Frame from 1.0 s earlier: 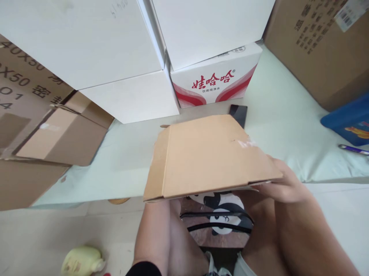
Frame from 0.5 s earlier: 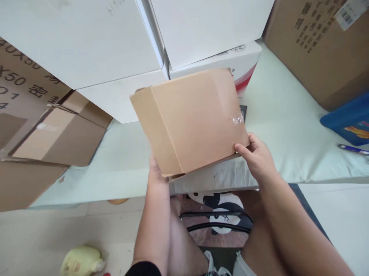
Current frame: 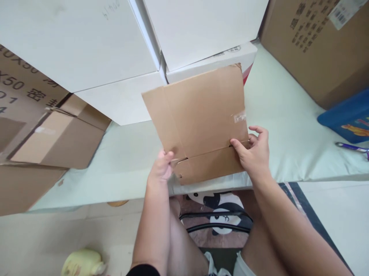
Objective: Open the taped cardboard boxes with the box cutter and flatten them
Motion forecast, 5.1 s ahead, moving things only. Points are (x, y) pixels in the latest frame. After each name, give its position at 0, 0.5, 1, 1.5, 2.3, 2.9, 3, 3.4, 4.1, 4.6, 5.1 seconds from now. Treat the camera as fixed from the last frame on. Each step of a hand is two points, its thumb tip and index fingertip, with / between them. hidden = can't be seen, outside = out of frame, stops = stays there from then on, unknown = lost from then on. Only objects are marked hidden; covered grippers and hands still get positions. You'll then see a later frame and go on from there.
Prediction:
flattened brown cardboard box: (199, 123) (190, 109) (202, 95) (313, 68) (250, 55) (265, 48) (263, 52) (263, 52) hidden hidden hidden
small taped brown cardboard box: (58, 140) (58, 140) (58, 140) (58, 140) (58, 140) (58, 140) (58, 140) (58, 140) (58, 140) (58, 140) (85, 141)
white box cutter: hidden hidden hidden (252, 144) (252, 144) (252, 144) (252, 144) (252, 144) (196, 155) (30, 166) (61, 162)
left hand: (170, 148)/(177, 144) (173, 138)/(172, 133) (198, 130)/(193, 132) (291, 146)/(271, 139) (266, 70)/(259, 82) (282, 82)/(270, 89) (287, 95)/(266, 103) (207, 133)/(195, 149) (127, 155)/(130, 171) (91, 178)/(100, 188) (112, 166)/(109, 179)
right hand: (230, 140)/(246, 131) (239, 136)/(242, 131) (243, 138)/(234, 129) (294, 119)/(276, 116) (278, 124)/(277, 114) (281, 123)/(277, 116) (284, 122)/(279, 117) (255, 135)/(249, 132) (194, 160)/(201, 155) (46, 167)/(45, 164) (77, 158)/(73, 156)

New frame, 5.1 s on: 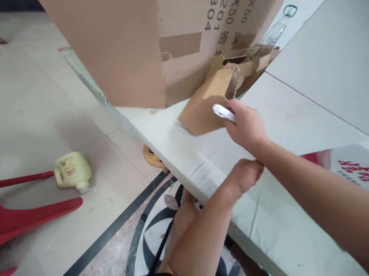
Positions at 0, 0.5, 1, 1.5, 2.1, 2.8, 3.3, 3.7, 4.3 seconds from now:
small taped brown cardboard box: (210, 100) (274, 169) (259, 161) (303, 199) (299, 204) (307, 210) (315, 217) (316, 211) (310, 206)
white box cutter: (224, 113) outside (331, 214) outside outside outside outside outside outside
left hand: (264, 166)/(250, 173) outside outside (319, 174)/(292, 182) (352, 211)/(323, 190) (358, 220)/(324, 229) (359, 238)/(336, 244) outside/(351, 219) (365, 235)/(353, 209)
right hand: (226, 119)/(226, 115) outside (312, 210)/(304, 202) outside outside outside outside outside outside

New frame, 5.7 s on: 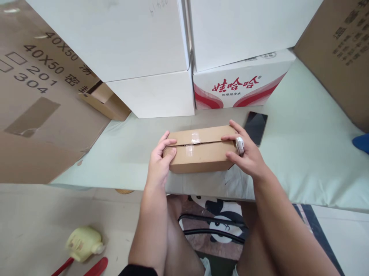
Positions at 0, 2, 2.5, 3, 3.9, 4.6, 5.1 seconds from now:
small taped brown cardboard box: (202, 148) (209, 160) (203, 155) (205, 153) (203, 152) (203, 152) (206, 153)
white box cutter: (240, 146) (260, 134) (241, 142) (243, 147) (246, 160) (234, 158) (233, 157)
left hand: (177, 148)/(176, 143) (185, 150)/(182, 154) unknown
right hand: (222, 152)/(221, 139) (248, 131)/(235, 136) (221, 151)/(219, 146) unknown

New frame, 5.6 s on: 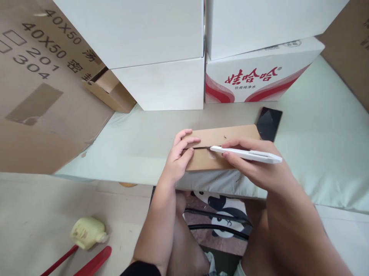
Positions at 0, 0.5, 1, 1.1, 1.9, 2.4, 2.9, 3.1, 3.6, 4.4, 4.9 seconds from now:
white box cutter: (246, 154) (266, 150) (268, 156) (275, 155) (289, 153) (274, 154) (260, 147) (255, 150) (260, 153) (247, 147) (247, 147)
left hand: (192, 148)/(199, 142) (189, 151)/(204, 143) (187, 147)/(186, 146) (187, 147)/(186, 149) (190, 152)/(187, 152) (192, 154)/(192, 157) (189, 151)/(193, 157) (187, 151)/(193, 156) (191, 151)/(197, 155) (193, 152)/(190, 161) (204, 156)/(205, 144)
right hand: (223, 153)/(220, 152) (236, 146)/(234, 150) (238, 152)/(235, 154) (244, 149)/(240, 152) (256, 143)/(249, 147) (250, 148)/(240, 137) (238, 141)/(239, 141) (236, 143)/(236, 145) (241, 145)/(240, 150) (234, 145)/(231, 144) (233, 145)/(230, 145)

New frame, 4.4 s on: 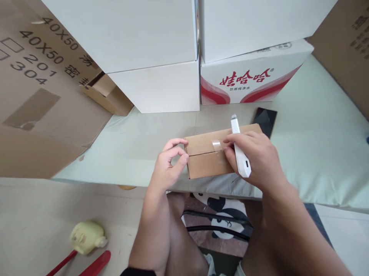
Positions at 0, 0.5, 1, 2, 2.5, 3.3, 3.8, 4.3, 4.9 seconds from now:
white box cutter: (240, 147) (240, 148) (253, 148) (281, 156) (282, 156) (281, 159) (277, 160) stops
left hand: (188, 154)/(185, 163) (199, 158)/(200, 146) (201, 157)/(202, 145) (196, 160)/(203, 144) stops
right hand: (228, 146)/(225, 145) (227, 146)/(224, 146) (233, 146)/(230, 147) (263, 144)/(240, 149) (262, 145)/(239, 150) (249, 146)/(239, 155) (246, 147)/(237, 155) stops

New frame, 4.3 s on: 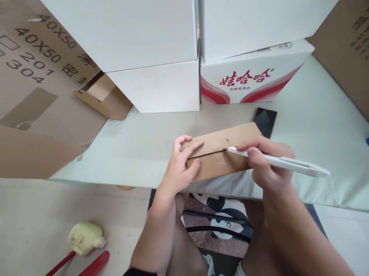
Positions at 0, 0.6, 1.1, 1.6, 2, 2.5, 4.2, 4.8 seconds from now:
small taped brown cardboard box: (221, 152) (221, 151) (221, 152) (221, 151) (224, 151) (224, 150) (224, 150) (229, 163)
white box cutter: (278, 161) (277, 161) (280, 159) (288, 158) (305, 149) (294, 144) (267, 165) (304, 178)
left hand: (197, 159)/(202, 144) (197, 158)/(202, 144) (197, 158)/(201, 144) (198, 158)/(201, 144) (198, 157)/(200, 144) (199, 157)/(198, 142) (194, 162)/(189, 141) (187, 164)/(180, 175)
right hand: (246, 148)/(236, 156) (245, 148)/(236, 155) (247, 146)/(239, 151) (259, 148)/(255, 145) (269, 142)/(271, 137) (269, 134)/(265, 132) (258, 150)/(244, 162) (303, 170)/(276, 178)

